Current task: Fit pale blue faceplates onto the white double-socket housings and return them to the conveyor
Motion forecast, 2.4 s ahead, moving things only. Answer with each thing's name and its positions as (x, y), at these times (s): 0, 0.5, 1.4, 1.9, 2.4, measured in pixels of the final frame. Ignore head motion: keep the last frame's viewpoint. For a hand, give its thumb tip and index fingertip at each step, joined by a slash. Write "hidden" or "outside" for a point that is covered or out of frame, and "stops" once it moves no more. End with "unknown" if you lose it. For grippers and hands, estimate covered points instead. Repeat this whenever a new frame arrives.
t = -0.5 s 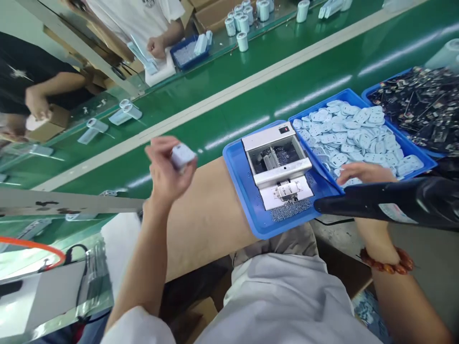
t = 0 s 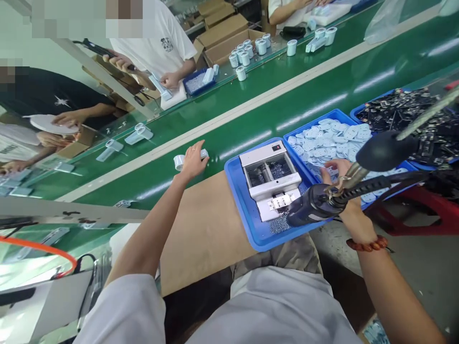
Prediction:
white socket housing: (123, 204) (123, 204) (123, 204) (125, 187) (127, 171)
left hand: (213, 156)/(206, 143) (264, 213)/(243, 160) (259, 205)/(244, 156) (155, 176)/(146, 175) (126, 160)/(116, 156)

